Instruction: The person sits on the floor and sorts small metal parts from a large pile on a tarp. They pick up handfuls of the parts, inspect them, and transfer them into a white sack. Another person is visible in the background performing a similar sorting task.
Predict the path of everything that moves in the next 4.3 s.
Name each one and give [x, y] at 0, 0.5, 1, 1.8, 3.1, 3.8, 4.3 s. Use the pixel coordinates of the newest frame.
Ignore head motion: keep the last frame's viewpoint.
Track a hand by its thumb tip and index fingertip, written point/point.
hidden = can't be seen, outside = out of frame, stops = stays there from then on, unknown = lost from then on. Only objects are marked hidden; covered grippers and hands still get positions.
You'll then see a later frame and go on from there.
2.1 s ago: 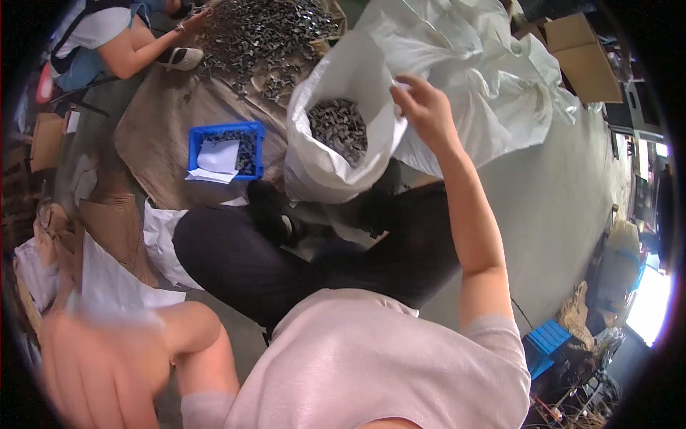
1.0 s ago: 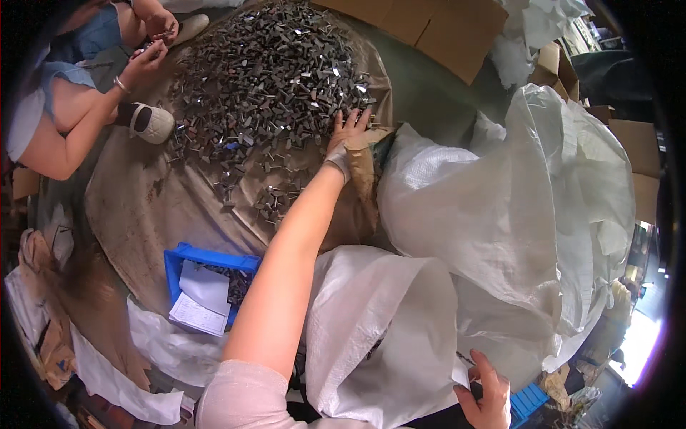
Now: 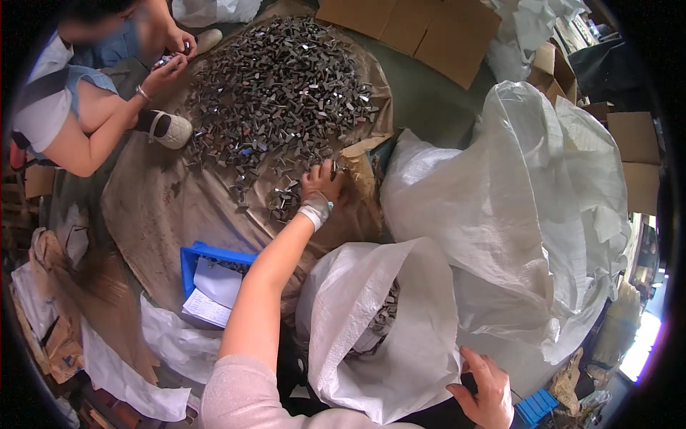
handful of T-shaped metal parts: [326, 172] [324, 172] [310, 173] [260, 174] [229, 251] outside outside
left hand: [342, 196]/[340, 173] [335, 187]/[333, 171] [316, 180]/[316, 169] [249, 160]/[256, 152] [188, 259]/[219, 202] outside outside
right hand: [455, 386]/[465, 352] [442, 391]/[459, 356] [433, 393]/[455, 359] [427, 383]/[446, 351] [442, 357]/[459, 332] outside outside

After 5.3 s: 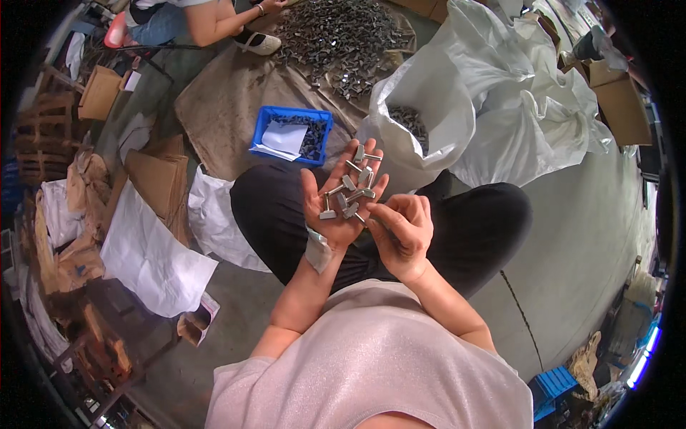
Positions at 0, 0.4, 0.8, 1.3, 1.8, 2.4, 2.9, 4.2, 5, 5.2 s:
handful of T-shaped metal parts: [352, 188] [356, 190] [353, 198] [339, 211] [321, 200] [299, 192] [280, 204] [311, 214] [334, 189] [334, 190]
single T-shaped metal part: hidden hidden hidden hidden [323, 224] [307, 218] [296, 136] hidden hidden hidden
left hand: [298, 168]/[356, 142] [296, 174]/[362, 149] [297, 175]/[360, 157] [294, 184]/[356, 166] [274, 193]/[322, 166] [241, 195]/[291, 155] [222, 214]/[269, 168] [248, 214]/[308, 178] [310, 199]/[297, 154] [289, 204]/[274, 172]
right hand: [370, 224]/[372, 206] [359, 231]/[355, 215] [367, 219]/[364, 203] [357, 228]/[349, 209] [338, 197]/[332, 181] [324, 228]/[326, 217] [312, 146]/[316, 133] [349, 199]/[349, 184] [368, 157]/[314, 152] [380, 159]/[317, 156]

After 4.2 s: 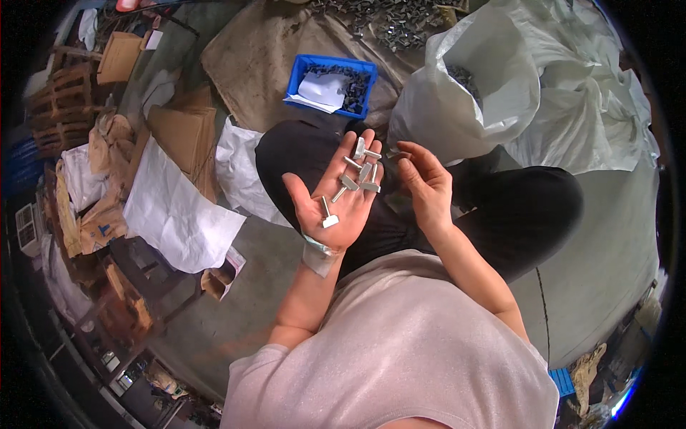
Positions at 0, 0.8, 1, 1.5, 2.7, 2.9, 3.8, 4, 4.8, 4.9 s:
handful of T-shaped metal parts: [355, 177] [382, 149] [383, 151] [372, 164] [371, 172] [372, 173] [369, 172] [370, 173] [515, 83] hidden
left hand: [280, 174]/[353, 135] [360, 164]/[343, 107] [332, 167]/[314, 126] [402, 204]/[397, 176] [397, 197]/[388, 189] [388, 203]/[383, 193] [340, 181]/[335, 169] unknown
right hand: [399, 163]/[399, 145] [424, 117]/[362, 105] [438, 121]/[365, 110] [420, 124]/[345, 125] [411, 127]/[334, 130] [412, 125]/[337, 126] [408, 128]/[344, 125] [408, 129]/[344, 129] [525, 58]/[493, 46] [492, 66]/[485, 70]

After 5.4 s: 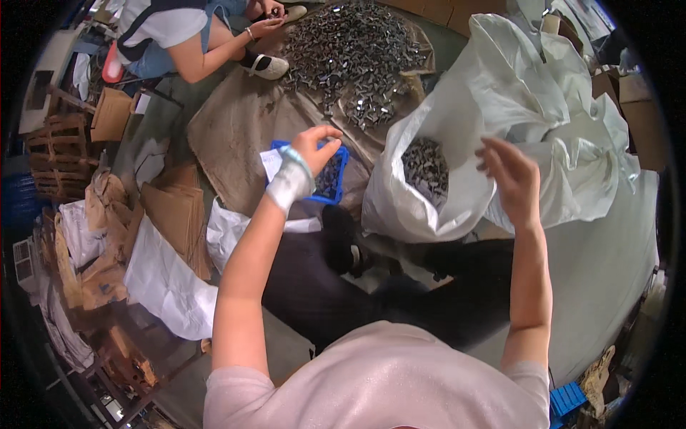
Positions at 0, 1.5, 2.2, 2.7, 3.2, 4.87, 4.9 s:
handful of T-shaped metal parts: hidden [366, 114] [356, 117] [368, 107] [366, 104] [369, 259] [369, 259]
left hand: [335, 144]/[337, 135] [373, 121]/[371, 110] [348, 106]/[354, 108] [354, 100]/[360, 94] [345, 95]/[360, 89] [356, 235]/[391, 229] [354, 234]/[390, 228]
right hand: [485, 155]/[482, 140] [498, 184]/[491, 161] [497, 188]/[497, 165] [514, 181]/[508, 161] [502, 178]/[498, 163] [404, 262]/[413, 249] [404, 263]/[412, 251]

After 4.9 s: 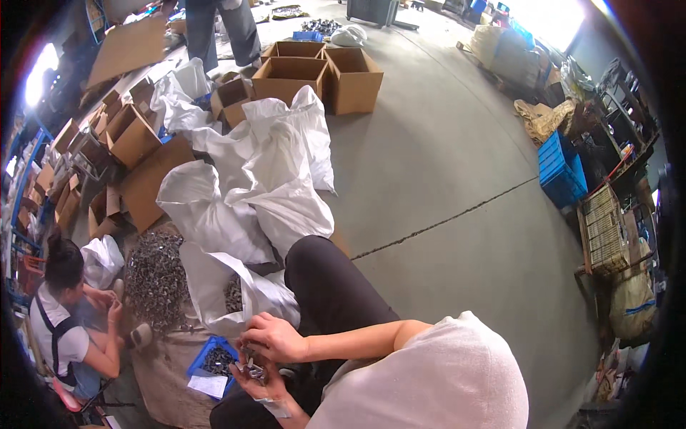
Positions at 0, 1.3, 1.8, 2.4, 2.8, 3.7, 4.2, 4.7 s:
left hand: [229, 365]/[237, 343] [225, 367]/[232, 335] [226, 371]/[231, 339] [226, 374]/[228, 344] [227, 374]/[227, 344] [227, 378]/[227, 348] [226, 381]/[227, 351] [221, 397]/[227, 353]
right hand: [253, 349]/[245, 340] [264, 351]/[254, 345] [266, 375]/[255, 368] [267, 370]/[257, 365] [270, 376]/[262, 371] [272, 374]/[268, 367] [275, 379]/[264, 370] [278, 393]/[270, 386]

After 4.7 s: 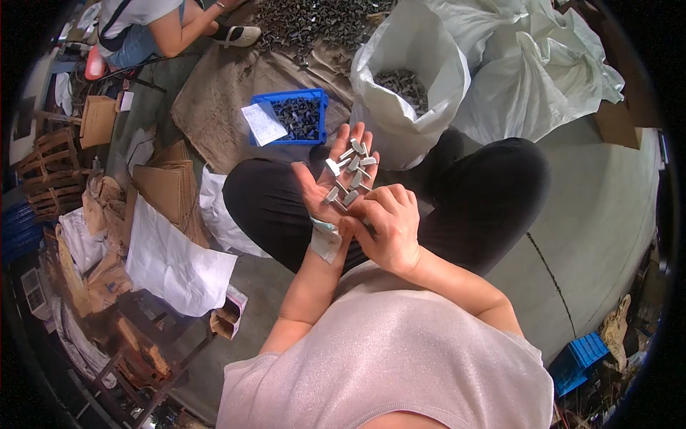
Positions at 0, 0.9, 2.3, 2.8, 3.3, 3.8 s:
right hand: [350, 221]/[356, 209] [352, 220]/[358, 216] [365, 209]/[360, 184] [350, 224]/[342, 199] stops

